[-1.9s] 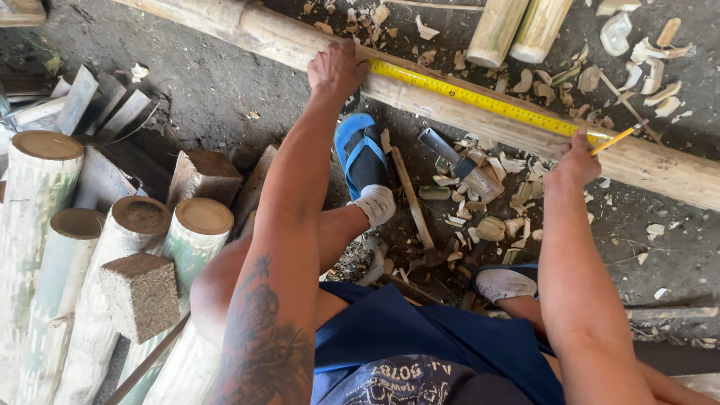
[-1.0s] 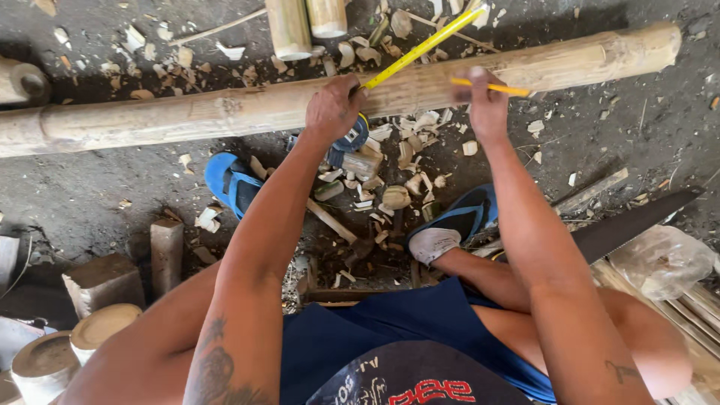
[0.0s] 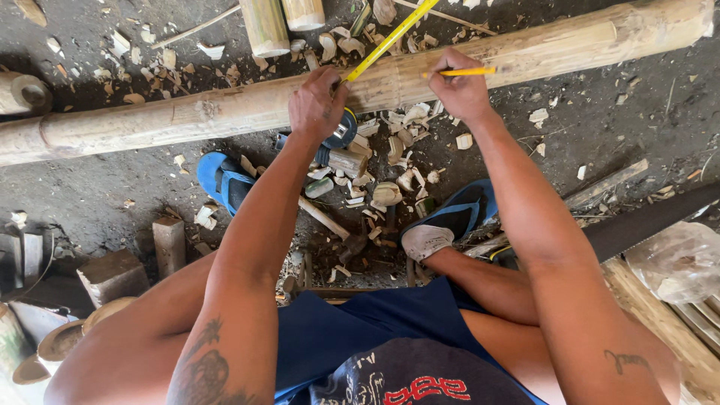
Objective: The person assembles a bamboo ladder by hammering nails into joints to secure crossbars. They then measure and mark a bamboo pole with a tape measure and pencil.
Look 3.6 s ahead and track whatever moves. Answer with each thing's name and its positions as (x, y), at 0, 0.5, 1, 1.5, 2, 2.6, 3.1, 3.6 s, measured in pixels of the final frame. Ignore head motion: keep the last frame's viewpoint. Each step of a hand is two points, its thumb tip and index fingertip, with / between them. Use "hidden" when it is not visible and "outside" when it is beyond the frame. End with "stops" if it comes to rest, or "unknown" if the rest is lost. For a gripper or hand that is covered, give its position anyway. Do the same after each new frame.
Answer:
tape measure with yellow blade: (340, 128) (358, 121) (392, 116) (393, 116) (391, 116) (392, 117) (392, 113) (396, 119)
yellow pencil: (462, 72) (561, 52) (581, 42) (578, 43) (642, 46) (582, 20) (556, 21) (421, 86)
left hand: (348, 85)/(338, 81) (388, 91)/(376, 86) (407, 80)/(385, 70) (409, 78)/(382, 73) (410, 80)/(383, 75) (411, 82)/(382, 79) (411, 81)/(381, 76) (414, 83)/(384, 71)
right hand: (433, 75)/(437, 80) (517, 53)/(521, 62) (539, 44)/(545, 52) (540, 40)/(543, 51) (606, 38)/(594, 37) (538, 43)/(550, 39) (518, 24)/(516, 21) (430, 69)/(436, 61)

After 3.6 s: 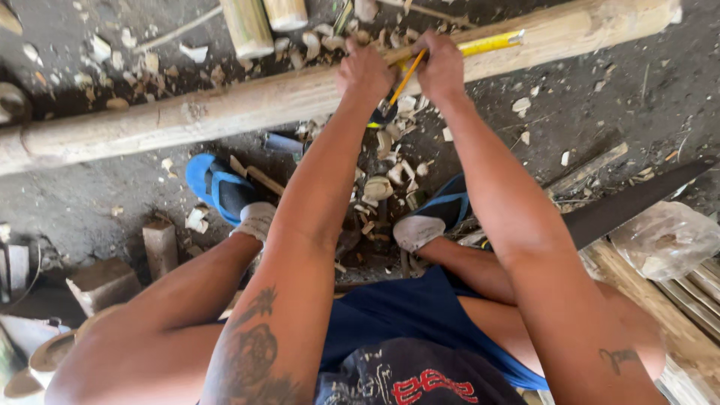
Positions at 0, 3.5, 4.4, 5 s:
tape measure with yellow blade: (384, 111) hidden (255, 138) (266, 136)
yellow pencil: (406, 78) (341, 80) (422, 44) (434, 51)
right hand: (415, 61)/(420, 52) (320, 89)/(319, 92) (421, 52)/(432, 48) (420, 49)/(433, 49)

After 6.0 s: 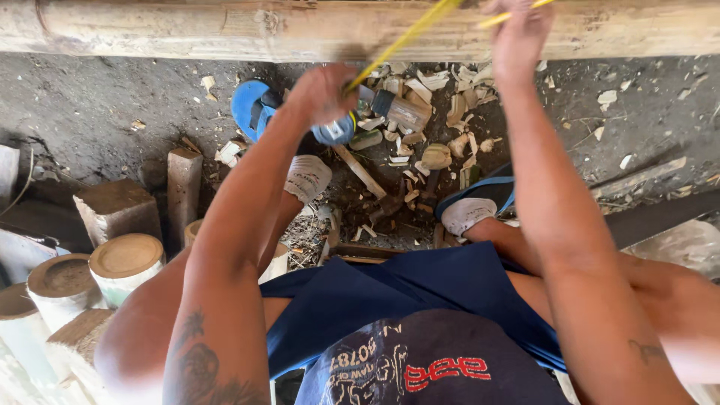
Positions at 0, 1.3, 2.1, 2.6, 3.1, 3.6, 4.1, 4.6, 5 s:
tape measure with yellow blade: (334, 124) hidden (352, 153) stops
yellow pencil: (513, 12) (465, 31) (430, 31) (453, 83) (442, 129) (487, 123) (462, 112) (447, 97) (472, 49)
long bamboo pole: (388, 30) (388, 30) (371, 34) (389, 76) (378, 56) (377, 80) (376, 79) (370, 70) (370, 70)
short greenish bamboo piece: hidden hidden hidden hidden hidden hidden hidden outside (403, 10)
left hand: (358, 93)/(362, 84) (381, 147)/(375, 138) (303, 64)/outside (333, 87)/(355, 37) (350, 96)/(351, 72) (327, 114)/(317, 94) (336, 71)/(319, 50) outside (395, 48)/(361, 25)
right hand: outside (434, 25)/(429, 39) (420, 73)/(424, 1) (437, 110)/(448, 48) (425, 123)/(440, 98) (463, 115)/(457, 102) (448, 105)/(433, 104) (420, 70)/(410, 66) (437, 29)/(413, 30)

